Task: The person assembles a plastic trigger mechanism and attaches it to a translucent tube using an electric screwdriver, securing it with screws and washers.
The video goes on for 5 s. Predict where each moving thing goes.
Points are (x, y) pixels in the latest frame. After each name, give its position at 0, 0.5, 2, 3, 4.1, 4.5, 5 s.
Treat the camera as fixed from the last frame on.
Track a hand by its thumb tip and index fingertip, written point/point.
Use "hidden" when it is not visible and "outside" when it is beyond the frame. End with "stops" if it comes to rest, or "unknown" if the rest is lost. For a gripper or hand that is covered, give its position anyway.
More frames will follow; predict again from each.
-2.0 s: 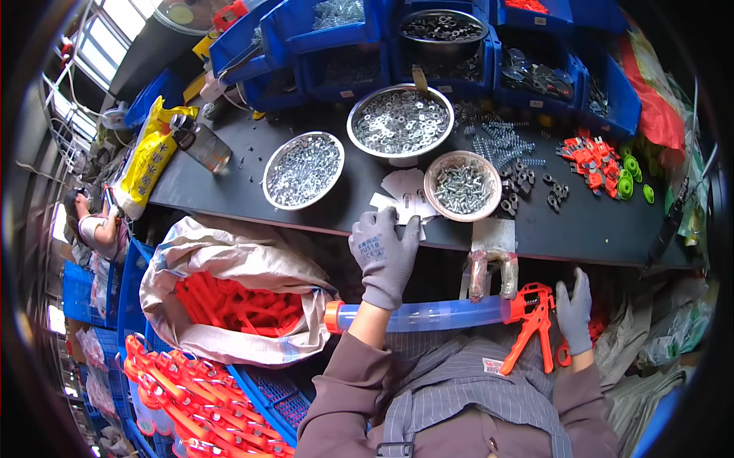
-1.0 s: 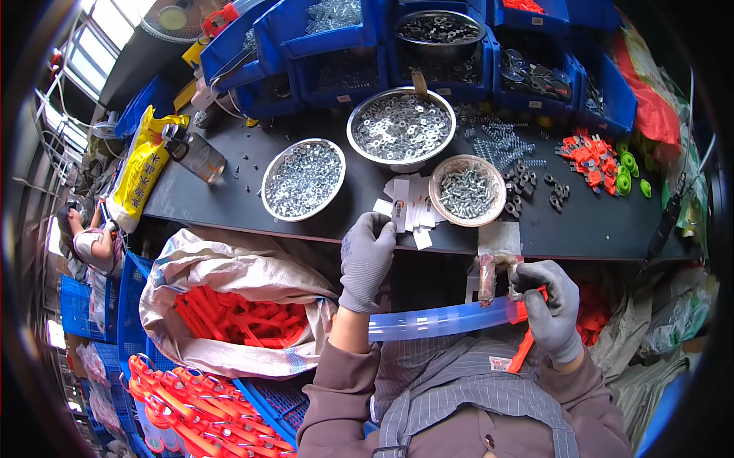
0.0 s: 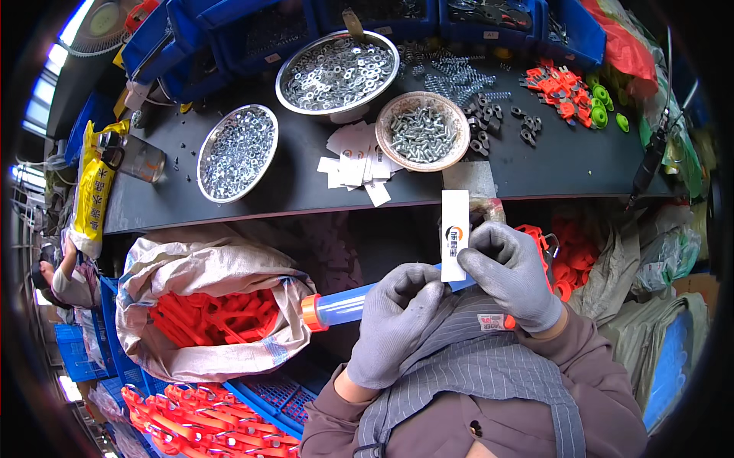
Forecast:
caulking gun with translucent tube: (350, 305) (350, 305) (424, 285) (428, 286) (427, 284) (410, 241) (270, 188)
white logo sticker: (454, 235) (416, 275) (428, 283) (420, 291) (419, 286) (399, 242) hidden
left hand: (436, 283)/(442, 273) (442, 299)/(440, 295) (334, 310)/(313, 285) (403, 324)/(403, 299) (417, 306)/(390, 271) (439, 298)/(361, 259) (242, 251)/(245, 170)
right hand: (459, 256)/(461, 257) (456, 302)/(451, 282) (460, 307)/(447, 291) (450, 309)/(438, 297) (505, 277)/(502, 245) (545, 252)/(565, 208) (505, 229)/(574, 169)

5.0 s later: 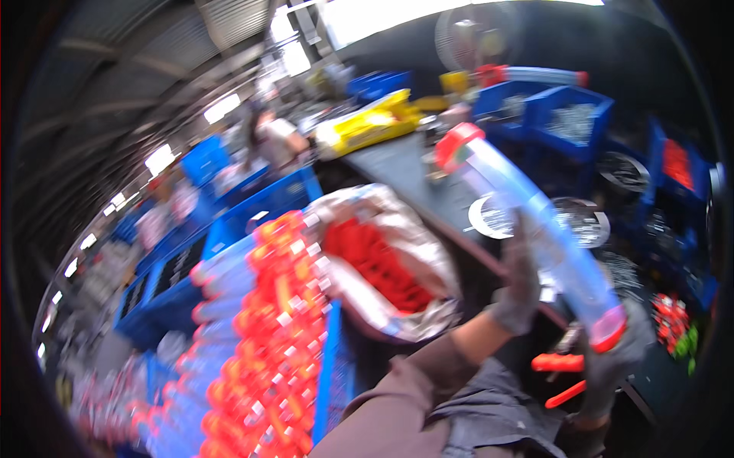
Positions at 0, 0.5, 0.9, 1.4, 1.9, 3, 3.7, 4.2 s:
caulking gun with translucent tube: (545, 235) (265, 156) (241, 252) (244, 262) (246, 251) (245, 251) (253, 251) (247, 254)
left hand: (537, 237)/(543, 222) (244, 128)/(261, 128) (219, 239)/(227, 240) (244, 240)/(252, 246) (242, 251)/(254, 260) (191, 267)/(196, 273) (231, 259)/(226, 254) (205, 277)/(211, 284)
right hand: (595, 320)/(632, 300) (596, 301)/(607, 273) (557, 317)/(561, 293) (543, 320)/(541, 303) (544, 335)/(542, 314) (546, 333)/(542, 320) (539, 331)/(540, 317) (532, 335)/(532, 322)

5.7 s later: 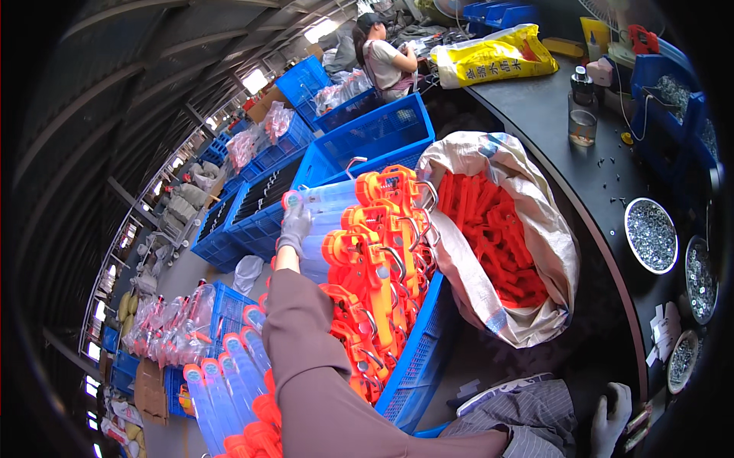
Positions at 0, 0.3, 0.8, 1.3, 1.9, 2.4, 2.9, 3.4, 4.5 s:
orange plastic trigger frame: hidden hidden hidden hidden hidden (552, 274) (664, 363) hidden hidden
left hand: (307, 213)/(305, 204) (287, 211)/(288, 211) (283, 215)/(291, 225) (516, 203)/(503, 197) (509, 262)/(507, 252) (573, 306)/(573, 292) (657, 391)/(675, 348) unknown
right hand: (607, 395)/(611, 383) (606, 401)/(613, 385) (608, 417)/(616, 400) unknown

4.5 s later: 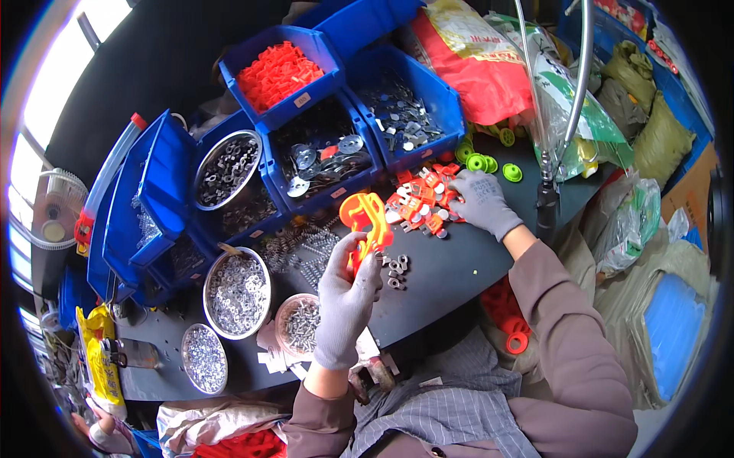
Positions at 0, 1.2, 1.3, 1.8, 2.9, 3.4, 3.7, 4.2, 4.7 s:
orange plastic trigger frame: (367, 232) (266, 297) (244, 310) (235, 324) (419, 304) (453, 273) (450, 253) (261, 339) (202, 377)
small orange and metal clip: (456, 192) (319, 251) (300, 262) (292, 291) hidden hidden hidden hidden hidden
long metal rod: hidden hidden hidden hidden hidden (593, 210) (583, 286) (365, 377) (341, 361)
left hand: (373, 252)/(366, 233) (326, 273)/(323, 234) (305, 294)/(295, 248) (307, 321)/(286, 273) (398, 340)/(378, 288) (421, 313)/(413, 268) (430, 284)/(407, 231) (317, 328)/(297, 280) (322, 353)/(269, 294)
right hand: (453, 201)/(454, 185) (348, 285)/(323, 263) (352, 280)/(322, 269) (400, 281)/(406, 270) (571, 174)/(587, 166) (563, 262)/(558, 270) (571, 289)/(558, 282) (470, 339)/(443, 327) (430, 342)/(403, 317)

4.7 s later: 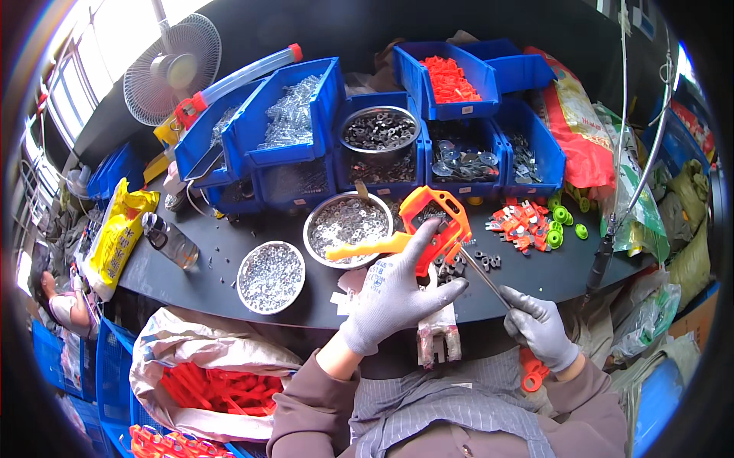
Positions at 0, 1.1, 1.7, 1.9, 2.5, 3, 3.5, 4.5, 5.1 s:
orange plastic trigger frame: (424, 232) (430, 364) (442, 363) (442, 363) (442, 363) (434, 378) (438, 373) (435, 366) (433, 379)
long metal rod: (487, 282) (427, 340) (434, 356) (434, 356) hidden hidden (441, 351) (439, 350) hidden
metal coil spring: hidden (468, 244) (468, 244) (464, 266) (443, 349) (447, 353) (440, 352) hidden hidden
round orange cap: hidden hidden hidden hidden hidden hidden hidden (534, 319) (440, 355)
left hand: (455, 285)/(433, 222) (436, 395)/(446, 378) (445, 297)/(447, 285) (468, 246)/(467, 233) (435, 356)/(445, 339) (441, 359)/(448, 345) (443, 359)/(445, 336) (446, 365)/(440, 332) (452, 370)/(444, 332)
right hand: (514, 316)/(501, 290) (429, 368)/(427, 365) (536, 360)/(550, 351) (524, 359)/(535, 346) (547, 359)/(562, 352) (553, 355)/(550, 357) (545, 352)/(541, 357) (537, 333)/(540, 324) (479, 262)/(484, 220)

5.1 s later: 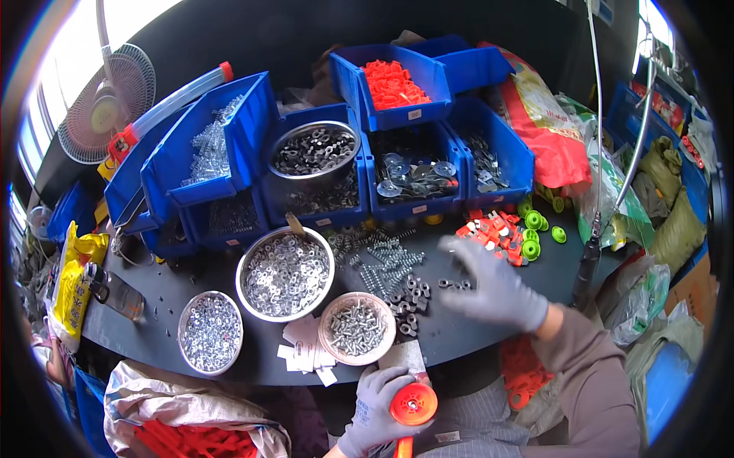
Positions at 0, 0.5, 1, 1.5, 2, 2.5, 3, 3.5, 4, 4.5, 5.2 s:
orange plastic trigger frame: (408, 429) (417, 412) (416, 409) (413, 408) (407, 426) (408, 426) (408, 432) (405, 430) (406, 432) (409, 425) (409, 425)
handful of metal discs: hidden (400, 187) (394, 167) (398, 139) (498, 258) (506, 282) stops
perforated metal disc: hidden hidden (416, 246) hidden hidden hidden (421, 253) (423, 401) (413, 403) stops
electric screwdriver: (587, 269) (587, 269) (587, 269) (587, 269) (587, 269) (587, 269) (587, 269) (587, 269) (587, 269) (590, 269) (581, 341)
left hand: (430, 416)/(414, 378) (432, 423)/(418, 381) (433, 421)/(419, 378) (431, 420)/(416, 382) (430, 414)/(413, 377) (430, 414)/(412, 375) (433, 415)/(415, 377) (431, 414)/(416, 371) (428, 417)/(416, 374) (384, 383)/(372, 357) (386, 369)/(390, 355)
right hand: (444, 298)/(446, 245) (394, 177)/(393, 166) (399, 177)/(390, 150) (398, 143)/(403, 132) (504, 263)/(510, 251) (432, 260)/(438, 233) (420, 250)/(417, 244) (432, 402)/(418, 380) (425, 411)/(424, 388) (573, 267)/(602, 255) (588, 346)/(591, 282)

